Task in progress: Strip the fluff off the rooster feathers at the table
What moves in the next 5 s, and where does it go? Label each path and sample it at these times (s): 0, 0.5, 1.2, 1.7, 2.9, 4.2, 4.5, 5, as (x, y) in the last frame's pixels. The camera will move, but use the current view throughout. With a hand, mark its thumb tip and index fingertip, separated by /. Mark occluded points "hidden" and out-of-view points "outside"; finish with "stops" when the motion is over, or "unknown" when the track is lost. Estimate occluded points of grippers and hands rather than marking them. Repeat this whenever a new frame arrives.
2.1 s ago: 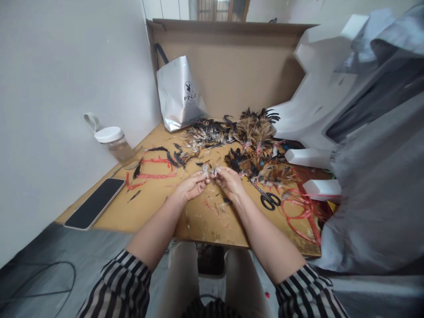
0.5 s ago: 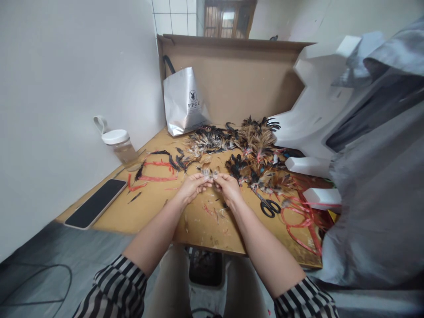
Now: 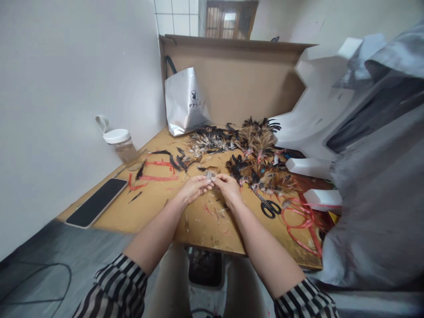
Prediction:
right hand: (213, 178)/(214, 180) (212, 178)/(215, 182) (227, 189)/(227, 191) (221, 182)/(221, 185) (212, 178)/(213, 179) (221, 179)/(221, 182) (216, 175)/(215, 177) (211, 178)/(210, 181)

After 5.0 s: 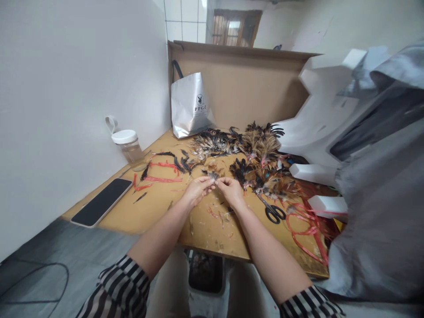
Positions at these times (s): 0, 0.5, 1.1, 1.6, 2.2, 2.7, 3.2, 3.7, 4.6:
dark-tipped feather: hidden hidden hidden hidden (229, 185) (227, 183) (226, 175) (221, 174) (224, 177)
right hand: (217, 181)/(215, 184) (216, 180)/(214, 183) (215, 182)/(214, 184) (219, 180)/(220, 184) (234, 181)/(233, 183) (233, 188)/(231, 190) (226, 182)/(226, 183) (217, 184)/(219, 184) (219, 182)/(222, 185)

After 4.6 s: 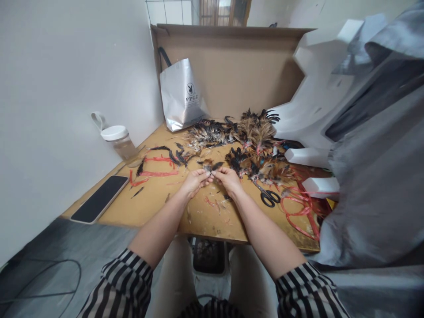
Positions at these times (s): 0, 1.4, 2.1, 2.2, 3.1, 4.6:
right hand: (212, 172)/(216, 175) (230, 168)/(230, 170) (226, 173)/(226, 175) (222, 170)/(221, 171) (211, 172)/(212, 173) (212, 173)/(212, 172)

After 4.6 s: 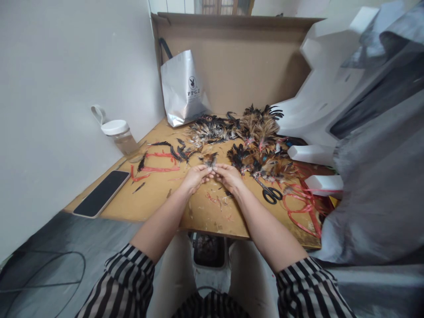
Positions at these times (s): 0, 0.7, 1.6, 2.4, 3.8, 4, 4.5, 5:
right hand: (214, 169)/(214, 168) (214, 168)/(214, 168) (214, 170)/(215, 170) (216, 167)/(219, 170) (215, 168)/(217, 170) (216, 167)/(220, 170) (215, 167)/(219, 170) (235, 158)/(233, 159)

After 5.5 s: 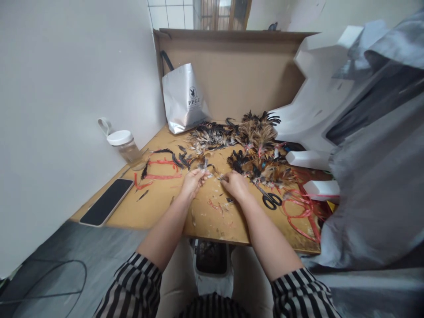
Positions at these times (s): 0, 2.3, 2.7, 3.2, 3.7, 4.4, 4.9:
small bunch of rooster feathers: (202, 164) (217, 164) (195, 153) (196, 154) (201, 158) (212, 164) (213, 165)
dark feather with pale fluff: hidden hidden (209, 174) (206, 173) (218, 163) (218, 172) (216, 175)
left hand: (205, 171)/(207, 173) (218, 170)/(218, 172) (198, 160)/(198, 160) (199, 161)/(199, 161) (206, 165)/(207, 163) (212, 171)/(213, 173) (213, 170)/(213, 172)
right hand: (224, 180)/(225, 181) (222, 167)/(222, 170) (222, 172)/(223, 178) (209, 174)/(210, 174) (223, 160)/(223, 161) (220, 168)/(219, 171) (217, 176)/(216, 178)

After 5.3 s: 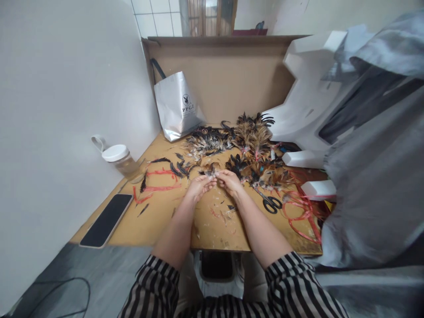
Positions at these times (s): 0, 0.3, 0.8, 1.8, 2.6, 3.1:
small bunch of rooster feathers: (211, 170) (211, 170) (190, 162) (191, 163) (207, 170) (208, 171)
left hand: (212, 178)/(214, 178) (213, 179)/(214, 178) (196, 169)/(195, 170) (197, 170)/(197, 169) (210, 177)/(211, 175) (211, 178)/(212, 176)

